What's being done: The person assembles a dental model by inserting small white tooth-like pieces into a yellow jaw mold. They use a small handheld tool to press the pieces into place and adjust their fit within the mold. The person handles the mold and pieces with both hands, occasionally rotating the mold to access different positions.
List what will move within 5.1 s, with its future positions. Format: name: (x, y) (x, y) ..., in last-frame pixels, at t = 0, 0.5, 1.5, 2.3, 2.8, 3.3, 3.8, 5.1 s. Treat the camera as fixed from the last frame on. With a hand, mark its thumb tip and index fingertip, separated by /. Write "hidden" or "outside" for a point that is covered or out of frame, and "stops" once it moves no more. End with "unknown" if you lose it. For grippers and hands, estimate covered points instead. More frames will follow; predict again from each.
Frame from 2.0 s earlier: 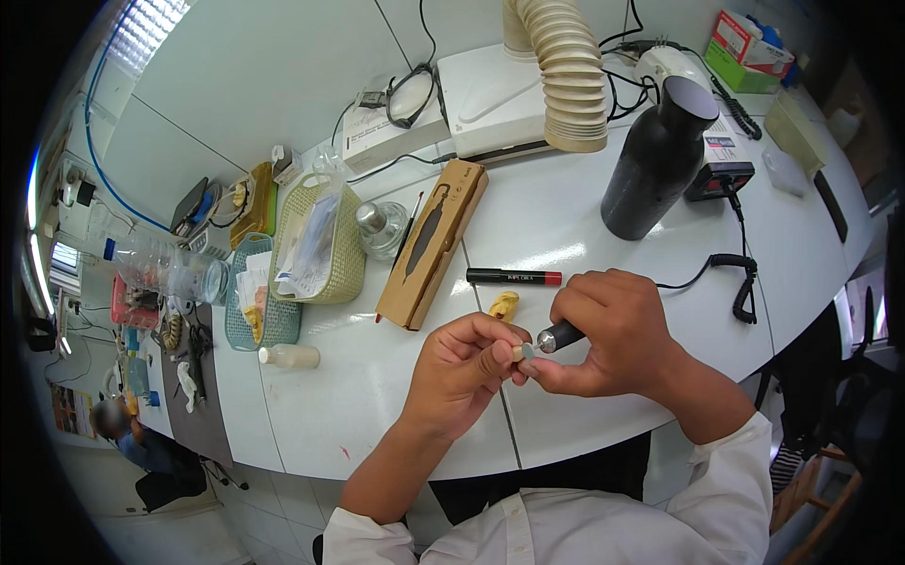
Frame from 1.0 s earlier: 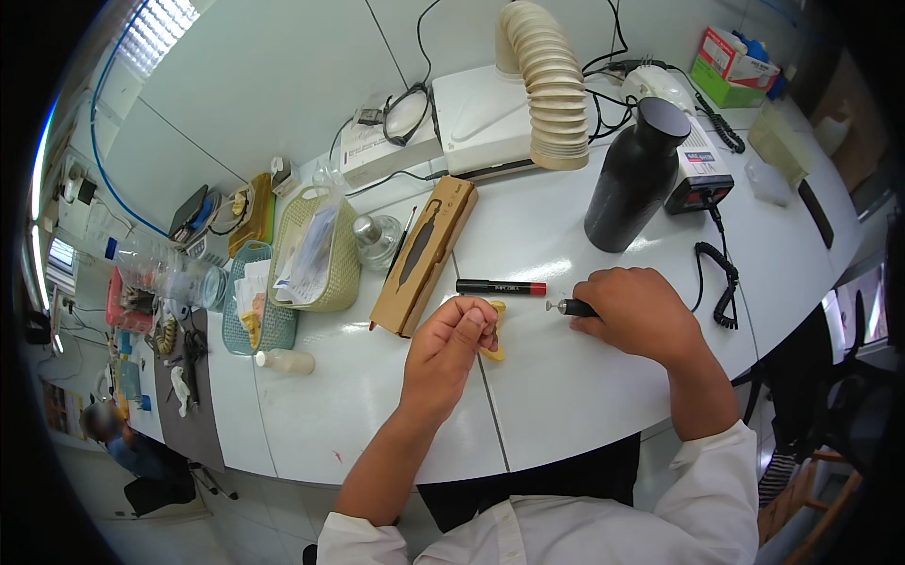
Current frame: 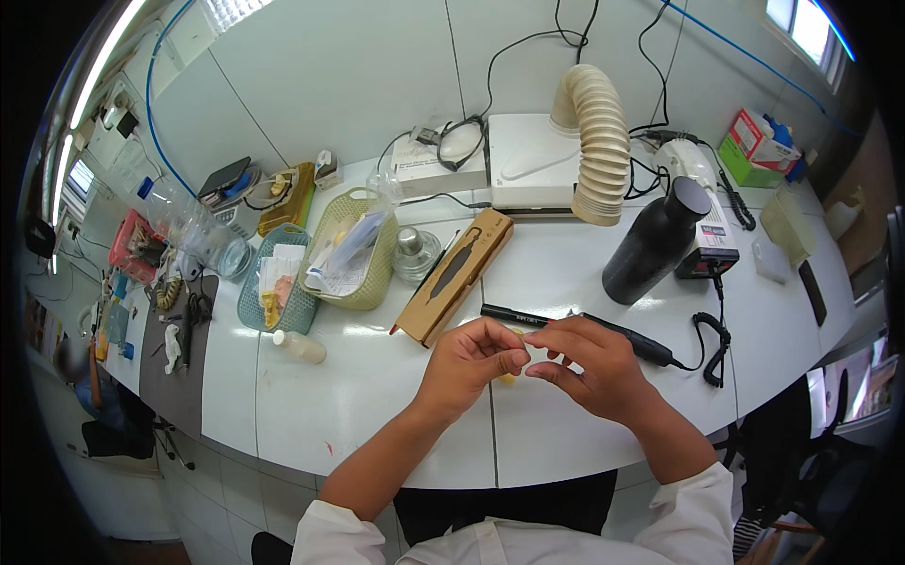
small white tooth piece: (526, 352) (531, 355) (530, 352) (531, 356) (556, 374) (540, 378) (543, 380) (538, 391)
left hand: (522, 354)/(517, 348) (531, 360)/(526, 347) (520, 350)/(523, 346) (526, 353)/(525, 354) (519, 382)/(489, 318) (529, 373)/(516, 361) (531, 386)/(531, 385) (528, 397)/(537, 390)
right hand: (533, 374)/(530, 341) (537, 366)/(539, 352) (539, 366)/(536, 347) (539, 367)/(536, 352) (551, 382)/(550, 370) (541, 387)/(539, 371) (545, 385)/(538, 375) (542, 406)/(539, 384)

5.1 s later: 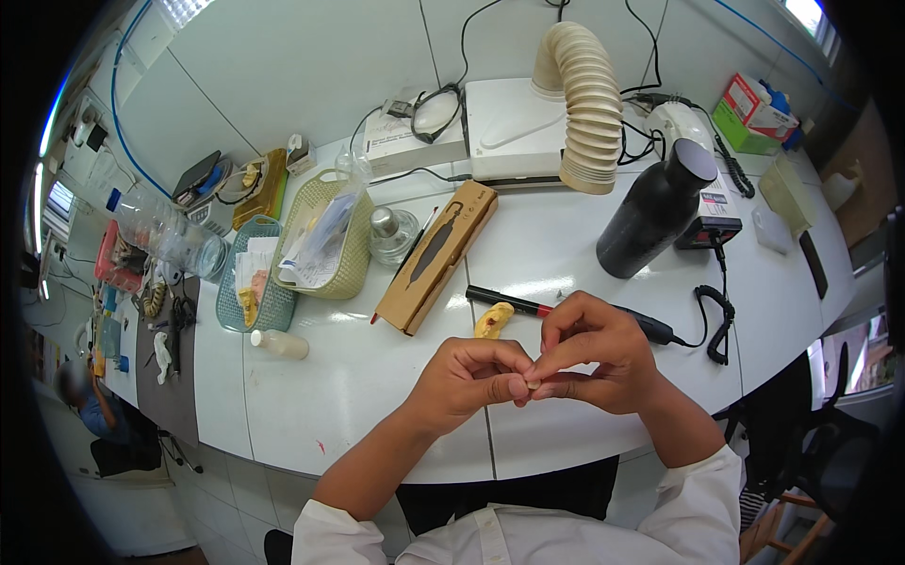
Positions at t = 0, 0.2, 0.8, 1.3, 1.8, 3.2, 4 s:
yellow jaw mold: (492, 321) (492, 321) (502, 337) (515, 358) (514, 367) (516, 364) (520, 339)
small white tooth piece: (532, 383) (534, 386) (525, 341) (537, 342) (534, 350) (533, 347) (537, 336)
left hand: (521, 389)/(530, 380) (524, 384)/(529, 383) (511, 361)/(497, 322) (529, 387)/(523, 335) (537, 397)/(527, 343) (539, 390)/(523, 336) (537, 371)/(525, 310)
right hand: (536, 399)/(531, 376) (535, 401)/(539, 378) (533, 354)/(532, 334) (540, 359)/(538, 338) (539, 365)/(535, 344) (544, 355)/(543, 340) (546, 341)/(539, 311)

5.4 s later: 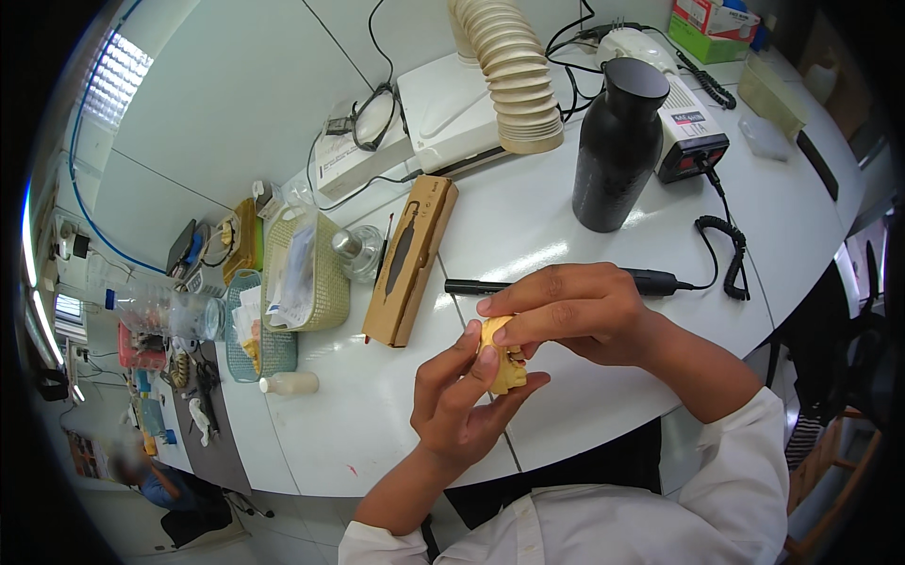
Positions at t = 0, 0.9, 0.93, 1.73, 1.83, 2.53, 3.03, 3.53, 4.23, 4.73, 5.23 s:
yellow jaw mold: (502, 356) (491, 342) (492, 342) (476, 293) (468, 293) (485, 318) (492, 319) stops
small white tooth piece: hidden (490, 323) (492, 322) (468, 291) (461, 293) (481, 317) (491, 321) (501, 324) (503, 321) (499, 329) (506, 336)
left hand: (544, 382)/(498, 353) (423, 342)/(493, 335) (423, 341)/(495, 333) (489, 328)/(473, 269) (493, 326)/(471, 263) (526, 371)/(497, 267) (470, 320)/(489, 267) (498, 354)/(486, 269) (505, 355)/(502, 270) (506, 361)/(496, 275) (509, 363)/(492, 273)
right hand: (521, 346)/(502, 335) (517, 376)/(492, 306) (518, 376)/(491, 302) (631, 230)/(637, 258) (610, 275)/(622, 281) (559, 295)/(551, 289) (534, 318)/(528, 311) (521, 324)/(559, 309) (534, 315)/(590, 308) (519, 328)/(568, 330) (521, 337)/(572, 336)

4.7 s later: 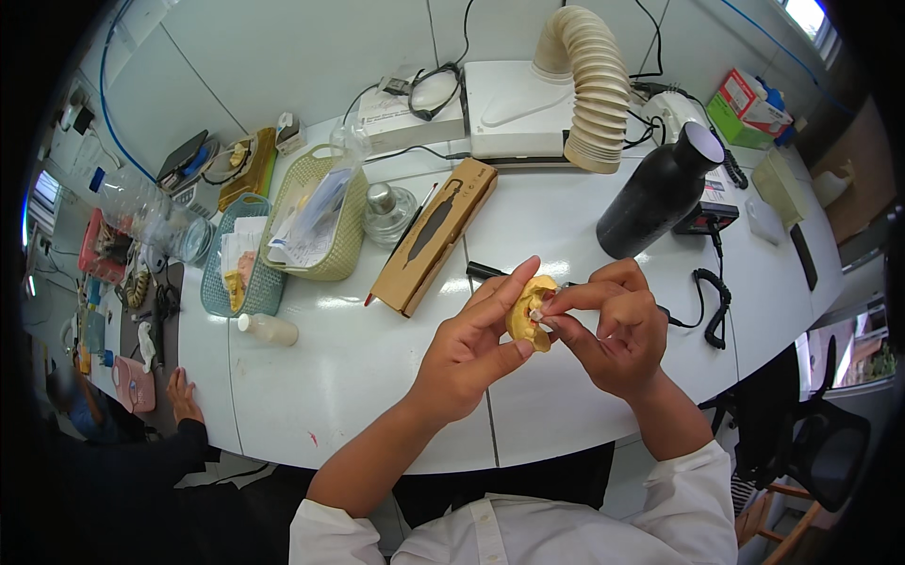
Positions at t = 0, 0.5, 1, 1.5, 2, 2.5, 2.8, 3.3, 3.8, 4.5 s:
yellow jaw mold: (530, 312) (531, 311) (529, 308) (529, 310) (505, 298) (506, 308) (504, 320) (498, 316) (494, 301) (534, 260)
small white tooth piece: (536, 315) (544, 322) (541, 318) (541, 319) (505, 298) (502, 309) (496, 319) (488, 312) (487, 298) hidden
left hand: (532, 347)/(535, 267) (535, 350)/(536, 263) (533, 347)/(531, 262) (534, 353)/(536, 266) (504, 338)/(505, 242) (488, 347)/(510, 247) (475, 357)/(514, 252) (466, 353)/(509, 252) (465, 333)/(508, 238) (552, 293)/(541, 224)
right hand: (551, 319)/(603, 327) (555, 326)/(609, 332) (552, 320)/(610, 330) (551, 322)/(605, 332) (602, 286)/(591, 285) (600, 274)/(589, 269) (598, 274)/(591, 265) (633, 230)/(592, 247) (635, 237)/(622, 245) (709, 200)/(699, 225)

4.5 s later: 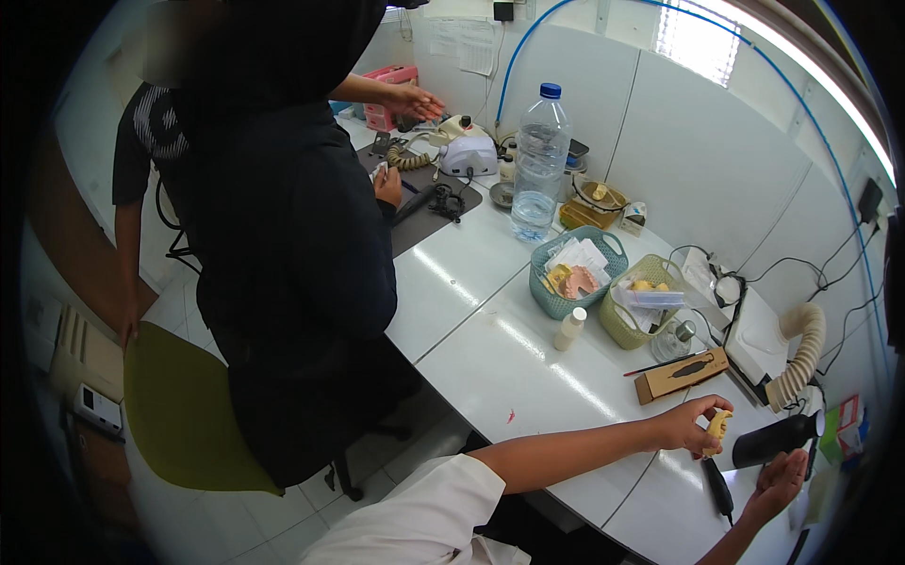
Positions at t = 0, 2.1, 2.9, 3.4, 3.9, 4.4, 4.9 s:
yellow jaw mold: (717, 427) (711, 443) (716, 465) (717, 464) (706, 485) (687, 478) (681, 478)
left hand: (716, 448)/(730, 412) (699, 470)/(722, 434) (698, 490)/(729, 457) (702, 487)/(729, 456) (690, 498)/(718, 469) (672, 496)/(702, 466) (671, 500)/(699, 469)

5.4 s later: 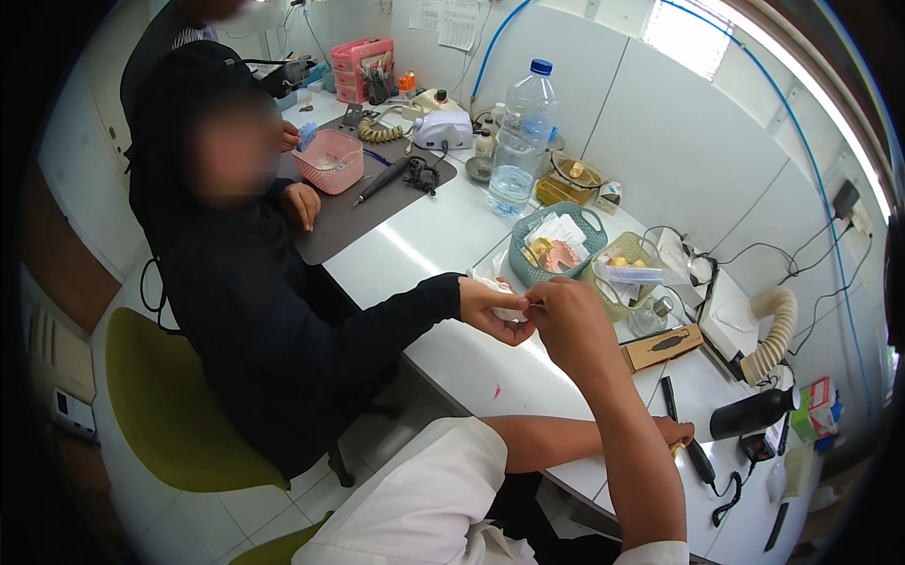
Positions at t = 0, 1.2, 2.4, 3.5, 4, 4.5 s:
yellow jaw mold: (676, 449) (669, 446) (674, 452) (684, 410) (680, 403) (679, 405)
small piece of white tissue: hidden (510, 334) (711, 422) (689, 421) stops
left hand: (658, 477)/(684, 442) (657, 470)/(682, 440) (659, 471)/(684, 437) (679, 437)/(702, 387) (669, 423)/(702, 385) (664, 430)/(700, 383)
right hand: (532, 312)/(531, 303) (521, 353)/(517, 341) (718, 416)/(719, 412) (699, 419)/(700, 413) stops

